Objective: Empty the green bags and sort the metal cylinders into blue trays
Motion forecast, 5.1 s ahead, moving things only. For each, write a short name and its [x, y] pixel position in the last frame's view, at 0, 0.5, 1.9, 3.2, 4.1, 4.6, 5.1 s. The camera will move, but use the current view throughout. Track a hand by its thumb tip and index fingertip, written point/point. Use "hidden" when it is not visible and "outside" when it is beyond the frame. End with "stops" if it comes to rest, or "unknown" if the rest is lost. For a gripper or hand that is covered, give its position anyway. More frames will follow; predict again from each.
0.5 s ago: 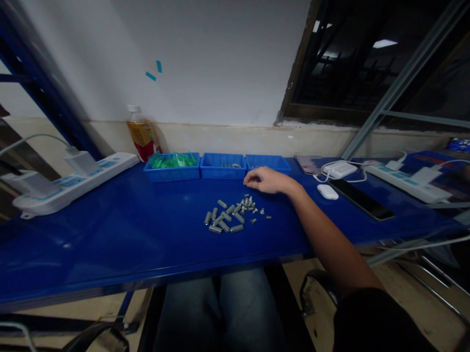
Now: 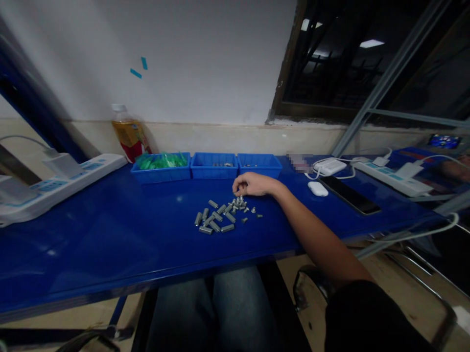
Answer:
small silver screw: [239, 193] [229, 173] hidden hidden hidden hidden hidden
small silver screw: hidden hidden hidden hidden [215, 179] [218, 176] [258, 158]
right hand: [237, 195]/[235, 194] [230, 171]/[230, 178] [247, 162]/[247, 164] [214, 189]/[219, 187] [236, 165]/[235, 161] [223, 175]/[224, 177] [259, 156]/[258, 162]

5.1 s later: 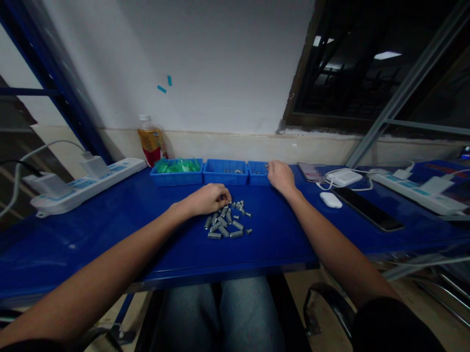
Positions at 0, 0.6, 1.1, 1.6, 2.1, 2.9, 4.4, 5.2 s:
small silver screw: [227, 202] [232, 181] hidden hidden hidden hidden hidden hidden
small silver screw: hidden hidden hidden hidden [234, 211] [232, 183] hidden hidden
left hand: [228, 202]/[231, 202] [231, 184]/[231, 192] [225, 209]/[231, 211] [229, 210]/[232, 212] [231, 212]/[238, 214] [232, 188]/[231, 184] [234, 181]/[228, 185] [238, 190]/[230, 189]
right hand: [269, 165]/[268, 170] [233, 183]/[233, 184] [264, 167]/[267, 163] [235, 183]/[236, 181] [234, 186]/[234, 184] [233, 180]/[236, 188] [233, 185]/[231, 181] [232, 181]/[237, 194]

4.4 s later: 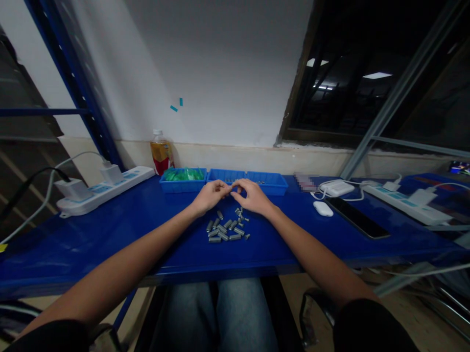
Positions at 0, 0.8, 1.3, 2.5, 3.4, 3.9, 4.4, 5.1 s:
small silver screw: hidden hidden hidden hidden hidden [236, 208] [235, 188] [256, 177]
left hand: [234, 189]/[229, 193] [238, 198]/[230, 196] [237, 197]/[230, 195] [233, 214]/[239, 211] [235, 202]/[241, 194] [234, 210]/[237, 210] [232, 196]/[231, 193] [237, 214]/[237, 213]
right hand: [233, 193]/[232, 189] [232, 189]/[237, 201] [232, 190]/[236, 201] [252, 180]/[256, 174] [247, 179]/[247, 183] [252, 179]/[253, 181] [233, 187]/[236, 198] [255, 179]/[255, 178]

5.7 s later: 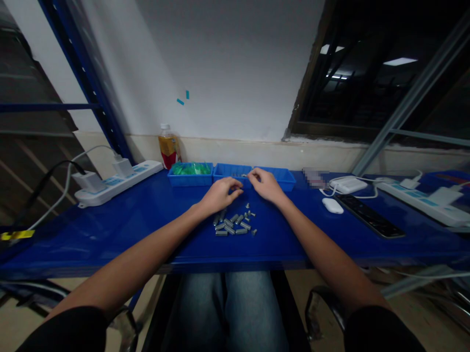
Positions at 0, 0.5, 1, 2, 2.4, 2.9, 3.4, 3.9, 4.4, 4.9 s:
small silver screw: hidden [244, 205] [236, 181] hidden hidden hidden hidden hidden hidden hidden
small silver screw: hidden hidden hidden hidden hidden [241, 184] [241, 180] [268, 176] hidden hidden
small silver screw: hidden hidden hidden hidden hidden hidden hidden [244, 202] [242, 180] [244, 180]
left hand: [242, 192]/[243, 189] [245, 205]/[244, 205] [236, 186]/[235, 183] [233, 191]/[238, 191] [238, 198]/[241, 198] [241, 186]/[238, 190] [240, 183]/[238, 180] [242, 203]/[245, 202] [241, 181]/[241, 178] [242, 186]/[243, 181]
right hand: [250, 176]/[249, 180] [262, 173]/[263, 171] [235, 181]/[238, 190] [244, 184]/[241, 189] [243, 195]/[244, 196] [241, 190]/[239, 184] [241, 178]/[240, 187] [266, 174]/[267, 175] [240, 173]/[239, 187] [245, 174]/[243, 182]

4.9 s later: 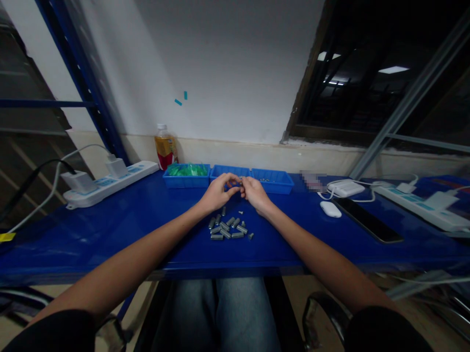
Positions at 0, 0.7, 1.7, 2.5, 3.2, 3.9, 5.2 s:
small silver screw: [250, 236] [250, 236] [250, 236] [251, 224] [240, 186] hidden hidden
small silver screw: [241, 183] [267, 173] hidden hidden hidden hidden hidden
left hand: [239, 188]/[240, 184] [236, 210]/[241, 210] [235, 192]/[241, 185] [248, 226]/[252, 227] [237, 193]/[244, 179] [239, 184]/[238, 195] unknown
right hand: [242, 176]/[240, 185] [268, 175]/[264, 175] [240, 186]/[239, 194] [265, 179]/[261, 176] [238, 185]/[242, 198] [241, 184]/[242, 190] [240, 209]/[233, 208]

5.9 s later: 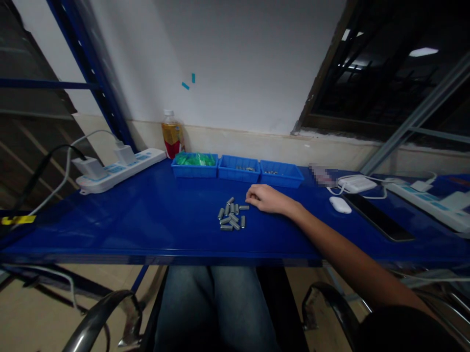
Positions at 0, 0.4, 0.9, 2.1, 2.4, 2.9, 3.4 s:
small silver screw: [247, 200] [238, 185] [236, 176] [235, 176] [236, 176] [272, 168] hidden
metal cylinder: [231, 200] [231, 200] [231, 200] [231, 200] [231, 200] [229, 197] [232, 186]
right hand: [247, 201]/[248, 203] [237, 185]/[238, 185] [239, 178]/[235, 178] [235, 179]/[236, 180] [236, 176]/[236, 184] [274, 168]/[271, 167] [238, 179]/[238, 183]

